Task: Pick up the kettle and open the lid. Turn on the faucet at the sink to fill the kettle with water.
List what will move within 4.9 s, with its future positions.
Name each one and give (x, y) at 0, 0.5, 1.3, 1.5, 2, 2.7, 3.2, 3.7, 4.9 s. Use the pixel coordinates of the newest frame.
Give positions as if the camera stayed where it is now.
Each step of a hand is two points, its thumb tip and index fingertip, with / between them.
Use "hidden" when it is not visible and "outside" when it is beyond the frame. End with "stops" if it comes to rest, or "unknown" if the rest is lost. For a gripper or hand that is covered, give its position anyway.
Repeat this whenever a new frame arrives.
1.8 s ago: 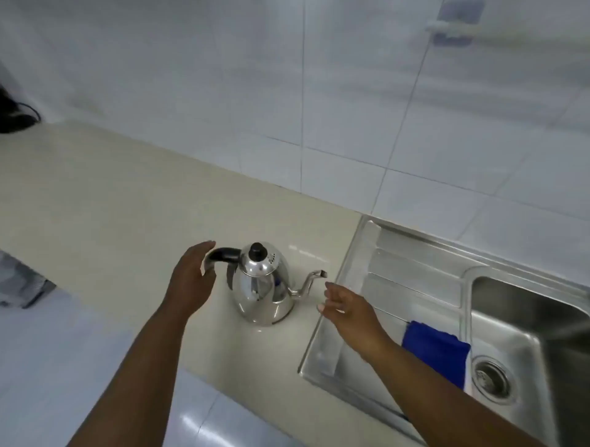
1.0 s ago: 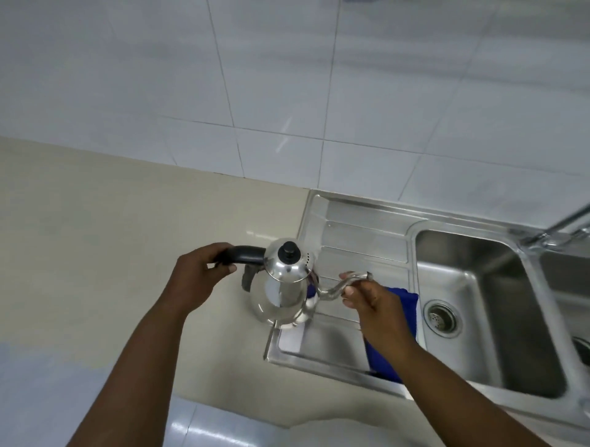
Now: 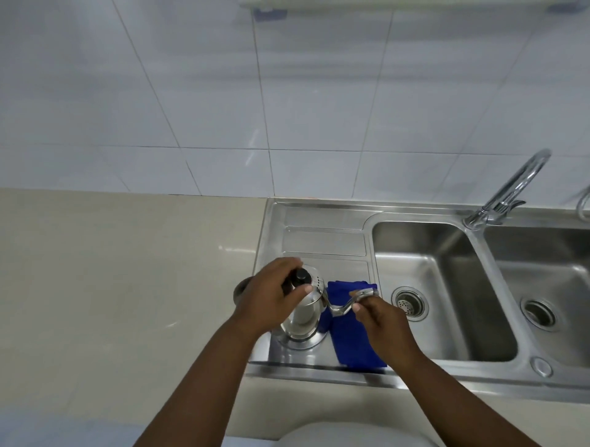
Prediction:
steel gooseneck kettle: (302, 313) (305, 314) (299, 310) (298, 308) (299, 308) (356, 288) (481, 290) (478, 262) (465, 245)
steel kettle lid with black knob: (302, 279) (303, 279) (207, 293) (208, 316) (203, 317) (196, 317) stops
left hand: (308, 286)/(302, 262) (306, 278)/(305, 259) (208, 291)/(201, 276) (209, 319)/(204, 304) (231, 297)/(225, 266) (302, 275)/(308, 258) (431, 276)/(440, 260) (439, 253)/(440, 243) (432, 235)/(429, 225)
right hand: (355, 306)/(349, 303) (354, 306)/(350, 307) (357, 309)/(351, 309) (354, 305)/(351, 309) (356, 307)/(353, 310) (423, 284)/(411, 281) (539, 288)/(535, 288) (546, 233)/(535, 226) (511, 236)/(505, 232)

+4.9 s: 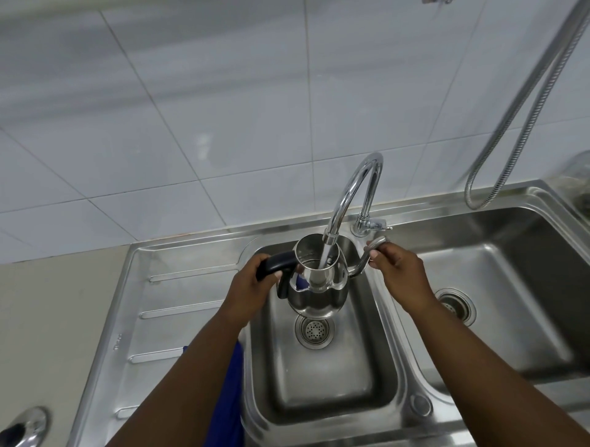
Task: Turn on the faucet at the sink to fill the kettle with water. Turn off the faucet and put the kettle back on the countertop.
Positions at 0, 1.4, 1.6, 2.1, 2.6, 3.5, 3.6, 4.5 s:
steel gooseneck kettle: (318, 279) (321, 279) (321, 279) (320, 280) (307, 307) (95, 428) (90, 428) (92, 415)
chrome faucet lever: (382, 228) (382, 228) (382, 225) (386, 213) stops
left hand: (279, 273)/(277, 261) (281, 272)/(278, 260) (281, 273)/(279, 261) (281, 274)/(279, 262) (263, 297)/(264, 284) (38, 420)/(43, 398) (35, 421)/(40, 398) (41, 411)/(43, 388)
right hand: (372, 254)/(365, 251) (386, 260)/(386, 233) (381, 282)/(382, 241) (382, 253)/(383, 216) (363, 286)/(357, 277) (173, 399)/(154, 399) (167, 403)/(149, 399) (166, 393)/(156, 386)

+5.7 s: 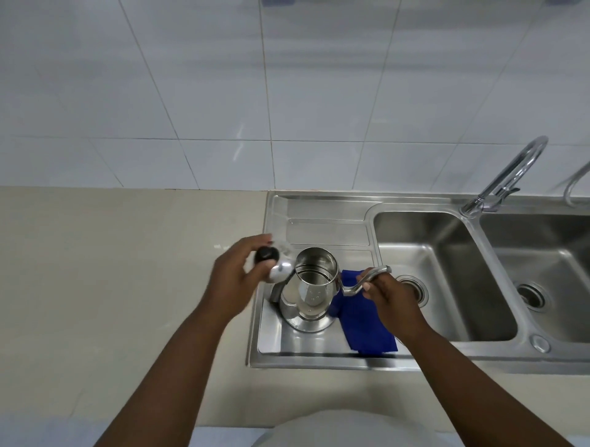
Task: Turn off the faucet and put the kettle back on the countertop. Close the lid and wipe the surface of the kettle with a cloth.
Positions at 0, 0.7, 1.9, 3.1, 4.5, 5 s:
steel gooseneck kettle: (311, 292) (313, 296) (318, 296) (317, 291) (325, 291) (327, 293)
steel kettle lid with black knob: (274, 261) (316, 264) (317, 264) hidden (321, 268) (322, 269)
blue cloth: (364, 316) (364, 316) (364, 316) (334, 273) (345, 285) (345, 293)
left hand: (270, 263)/(271, 241) (318, 263)/(320, 245) (327, 267)/(332, 253) (320, 251)/(333, 249) (333, 261)/(335, 248) (341, 271)/(338, 244)
right hand: (365, 285)/(359, 278) (365, 284)/(360, 278) (343, 249)/(336, 243) (338, 278)/(339, 250) (349, 284)/(354, 266) (361, 271)/(338, 272)

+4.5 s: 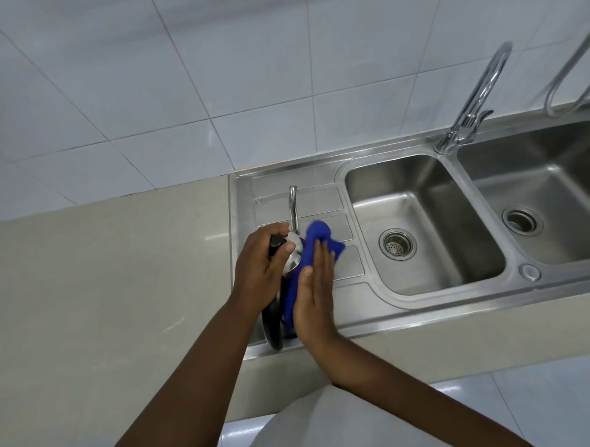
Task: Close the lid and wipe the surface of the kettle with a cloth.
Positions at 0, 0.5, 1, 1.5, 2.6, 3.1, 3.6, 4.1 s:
blue cloth: (310, 263) (316, 269) (308, 259) (306, 269) (293, 255) (310, 259) (298, 243) (310, 258)
left hand: (288, 242)/(290, 226) (298, 251)/(293, 221) (295, 239)/(276, 211) (297, 237)/(269, 207) (284, 235)/(273, 204) (300, 240)/(271, 202) (303, 241)/(258, 199) (297, 235)/(251, 211)
right hand: (309, 263)/(318, 239) (326, 243)/(304, 249) (311, 254)/(310, 229) (307, 277)/(316, 241) (298, 232)/(290, 217) (307, 207)/(287, 236) (295, 220)/(270, 216) (317, 283)/(306, 245)

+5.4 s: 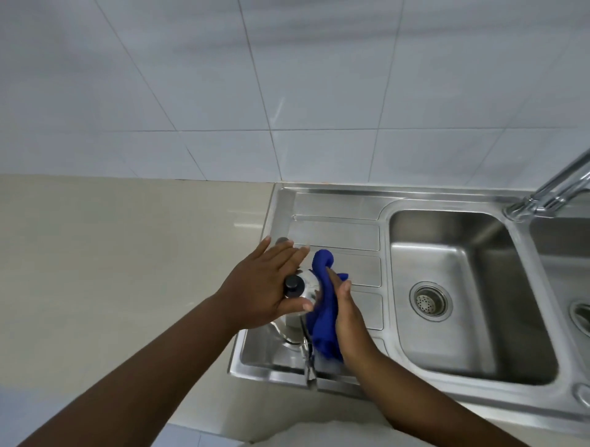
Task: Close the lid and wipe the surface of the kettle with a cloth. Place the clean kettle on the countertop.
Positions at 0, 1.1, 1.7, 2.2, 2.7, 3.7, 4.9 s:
steel gooseneck kettle: (294, 315) (283, 323) (292, 317) (294, 318) (304, 317) (300, 315) (182, 273)
steel kettle lid with black knob: (297, 288) (296, 283) (303, 281) (302, 281) (305, 283) (306, 284) (175, 243)
blue cloth: (324, 304) (302, 309) (305, 322) (313, 304) (358, 321) stops
left hand: (313, 304)/(306, 245) (299, 289)/(315, 254) (309, 285)/(313, 247) (305, 283)/(309, 249) (306, 285)/(314, 253) (255, 306)/(259, 277) (137, 261)/(142, 248)
right hand: (339, 279)/(318, 267) (303, 290)/(311, 260) (294, 344)/(325, 299) (297, 322)/(323, 288) (364, 351)/(357, 313) (364, 307)/(357, 293) (226, 265)/(220, 258)

